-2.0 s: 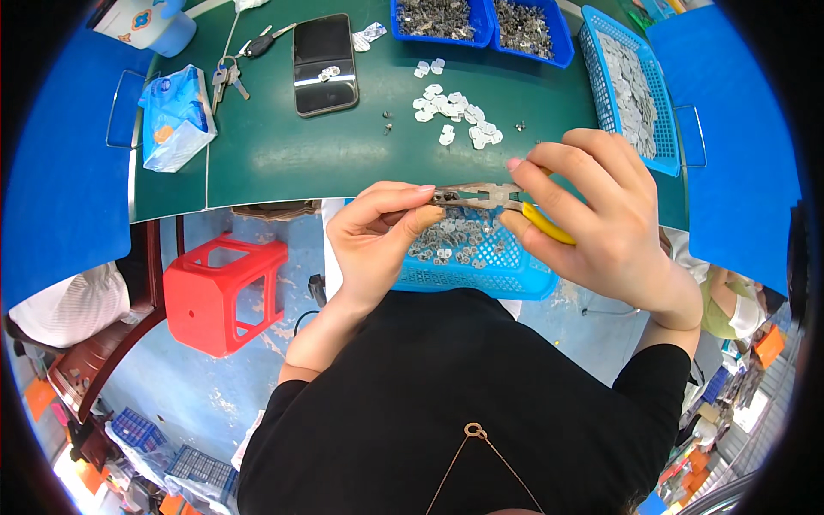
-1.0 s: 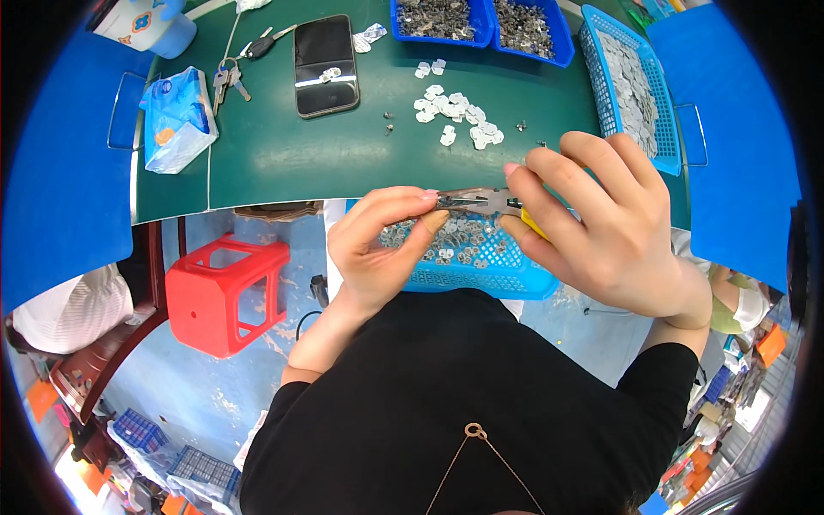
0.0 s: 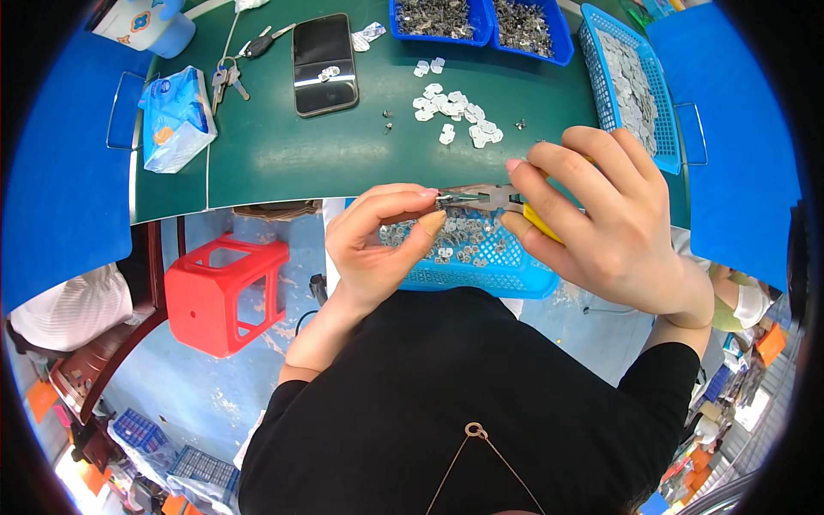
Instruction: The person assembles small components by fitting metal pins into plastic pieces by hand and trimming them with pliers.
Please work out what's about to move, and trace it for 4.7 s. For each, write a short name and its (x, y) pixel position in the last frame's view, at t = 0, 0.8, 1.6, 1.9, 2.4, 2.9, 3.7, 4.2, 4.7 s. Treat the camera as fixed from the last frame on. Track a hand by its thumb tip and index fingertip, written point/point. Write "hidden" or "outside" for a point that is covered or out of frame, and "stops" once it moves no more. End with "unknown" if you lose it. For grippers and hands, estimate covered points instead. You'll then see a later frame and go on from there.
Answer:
yellow-handled needle-nose pliers: (512, 200) (508, 200) (501, 197) (516, 203) (521, 219) (524, 240) (517, 243) (515, 246) (525, 256)
small white plastic piece with metal pins: (440, 200) (433, 197) (432, 190) (427, 201) (431, 211) (423, 242) (420, 239) (425, 243) (426, 250)
left hand: (437, 219)/(427, 196) (430, 216)/(421, 192) (421, 204)/(422, 181) (421, 220)/(408, 188) (434, 226)/(412, 208) (431, 250)/(402, 237) (429, 248)/(404, 238) (430, 253)/(409, 245) (431, 245)/(415, 249)
right hand: (535, 216)/(526, 170) (529, 213)/(521, 170) (524, 204)/(522, 171) (539, 211)/(541, 178) (542, 226)/(545, 191) (544, 251)/(544, 207) (543, 257)/(539, 207) (540, 264)/(535, 211) (549, 271)/(548, 219)

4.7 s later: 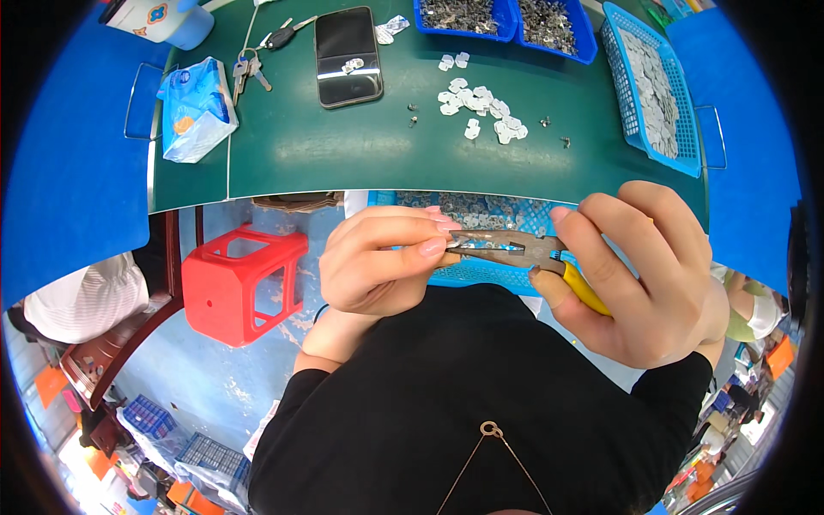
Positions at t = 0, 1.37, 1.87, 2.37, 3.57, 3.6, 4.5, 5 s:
yellow-handled needle-nose pliers: (551, 254) (556, 262) (557, 263) (557, 250) (545, 241) (544, 241) (513, 127) (523, 147)
small white plastic piece with metal pins: (452, 245) (444, 256) (446, 252) (447, 242) (438, 229) (438, 229) (472, 180) (482, 158)
left hand: (456, 240)/(442, 243) (446, 249)/(432, 254) (451, 252)/(434, 248) (449, 242)/(430, 239) (443, 236)/(422, 227) (443, 236)/(424, 229) (447, 179)/(449, 163) (471, 165)/(465, 149)
right hand: (573, 270)/(575, 217) (580, 265)/(583, 222) (583, 266)/(580, 225) (588, 252)/(584, 213) (579, 248)/(574, 201) (579, 248)/(572, 202) (495, 174)/(484, 140) (494, 174)/(493, 145)

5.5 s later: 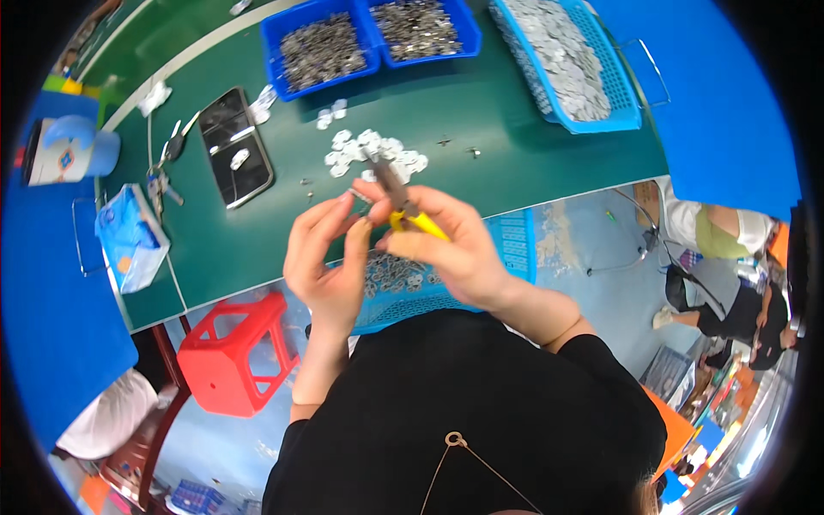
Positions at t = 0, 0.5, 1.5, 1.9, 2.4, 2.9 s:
yellow-handled needle-nose pliers: (402, 206) (390, 236) (415, 222) (415, 222) (418, 225) (486, 141)
small white plastic piece with metal pins: (359, 202) (339, 192) (346, 213) (348, 213) (351, 220) (320, 217)
left hand: (359, 222)/(346, 199) (348, 213)/(336, 188) (340, 224)/(333, 199) (347, 227)/(336, 202) (346, 234)/(339, 207) (298, 228)/(308, 188)
right hand: (396, 241)/(375, 213) (384, 269)/(361, 237) (409, 247)/(411, 211) (412, 241)/(408, 210) (417, 239)/(414, 221) (481, 163)/(481, 140)

